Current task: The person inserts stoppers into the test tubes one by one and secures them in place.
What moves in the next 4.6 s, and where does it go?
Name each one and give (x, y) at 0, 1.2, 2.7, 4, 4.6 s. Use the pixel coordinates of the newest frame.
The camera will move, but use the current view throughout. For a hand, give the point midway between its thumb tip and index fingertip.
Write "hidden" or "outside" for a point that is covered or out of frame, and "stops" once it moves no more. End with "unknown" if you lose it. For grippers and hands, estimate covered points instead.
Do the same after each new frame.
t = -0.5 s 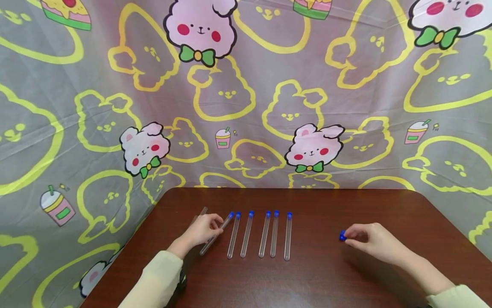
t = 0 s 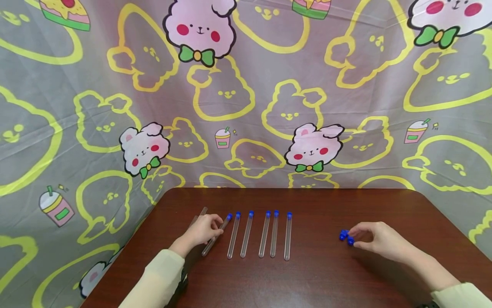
left hand: (223, 229) (224, 229) (207, 233) (202, 226) (202, 230)

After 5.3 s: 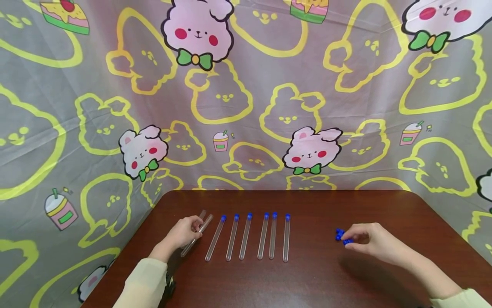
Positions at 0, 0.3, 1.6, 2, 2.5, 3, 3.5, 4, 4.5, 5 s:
clear test tube: (196, 235) (198, 231) (239, 227) (253, 228) (260, 229) (266, 230) (266, 230) (268, 228) (270, 229) (269, 232)
blue stopper: (347, 241) (346, 241) (322, 222) (313, 216) (303, 214) (293, 217) (291, 220) (293, 217) (295, 219) (293, 222)
left hand: (201, 231) (203, 227) (242, 228) (255, 230) (262, 231) (268, 233) (270, 233) (272, 231) (274, 232) (272, 235)
right hand: (345, 246) (343, 245) (320, 226) (313, 219) (302, 216) (294, 220) (291, 224) (291, 220) (292, 223) (291, 227)

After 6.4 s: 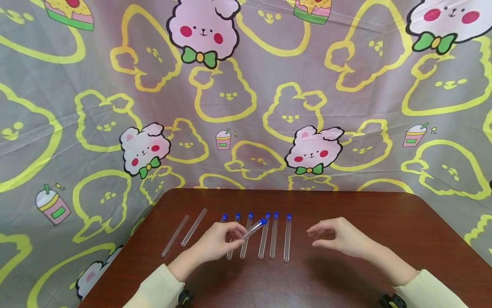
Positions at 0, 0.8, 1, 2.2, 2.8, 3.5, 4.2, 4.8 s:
clear test tube: (244, 237) (217, 231) (214, 231) (205, 238) stops
blue stopper: (264, 222) (236, 209) (232, 209) (217, 216) (212, 217) stops
left hand: (245, 240) (223, 227) (219, 227) (210, 231) (207, 231) (205, 229) (200, 226) (199, 231)
right hand: (310, 241) (324, 242) (325, 243) (333, 243) (336, 242) (344, 236) (339, 239) (340, 244)

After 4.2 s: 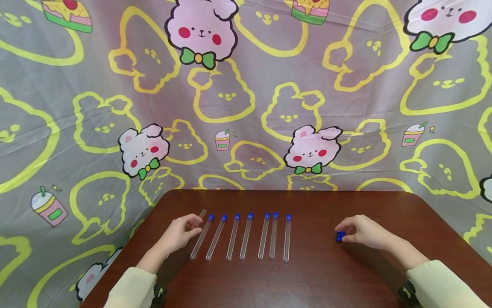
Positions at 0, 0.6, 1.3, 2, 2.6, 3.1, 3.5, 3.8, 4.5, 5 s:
blue stopper: (339, 239) (340, 241) (341, 242) (343, 236) (339, 235) (333, 238) (330, 240) (328, 241) (320, 240) (317, 234)
left hand: (200, 227) (199, 232) (196, 235) (191, 233) (191, 228) (192, 225) (194, 222) stops
right hand: (338, 238) (339, 243) (341, 245) (340, 239) (337, 240) (331, 243) (328, 245) (326, 245) (318, 244) (315, 238)

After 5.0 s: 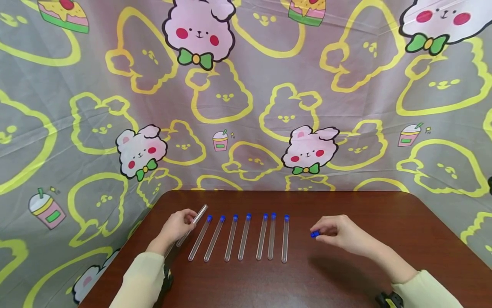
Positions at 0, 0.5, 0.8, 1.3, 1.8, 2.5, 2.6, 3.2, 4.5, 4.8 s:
clear test tube: (192, 226) (204, 219) (219, 218) (237, 224) (248, 228) (253, 228) (253, 228) (256, 230) (264, 232) (265, 233)
blue stopper: (314, 234) (307, 226) (303, 222) (294, 215) (289, 214) (285, 218) (286, 218) (283, 221) (289, 220) (290, 221)
left hand: (194, 222) (207, 218) (222, 219) (241, 225) (251, 230) (256, 231) (257, 231) (259, 234) (269, 233) (270, 235)
right hand: (312, 237) (305, 229) (302, 224) (294, 218) (288, 216) (285, 220) (285, 221) (284, 223) (288, 223) (289, 224)

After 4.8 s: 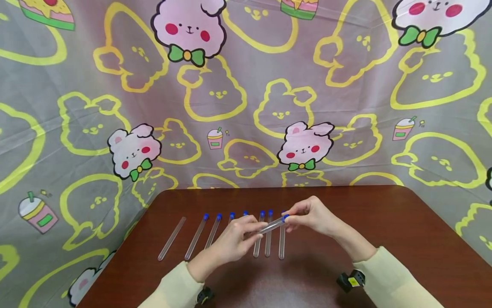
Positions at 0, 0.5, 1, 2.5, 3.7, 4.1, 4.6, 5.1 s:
clear test tube: (260, 231) (260, 230) (259, 228) (260, 225) (235, 236) (223, 235) (210, 235) (198, 238)
blue stopper: (285, 218) (285, 220) (284, 218) (285, 214) (259, 229) (246, 225) (231, 220) (217, 217)
left hand: (266, 232) (264, 232) (262, 230) (263, 227) (239, 239) (228, 236) (216, 235) (204, 233)
right hand: (284, 222) (284, 224) (284, 222) (284, 220) (297, 231) (303, 231) (308, 232) (314, 233)

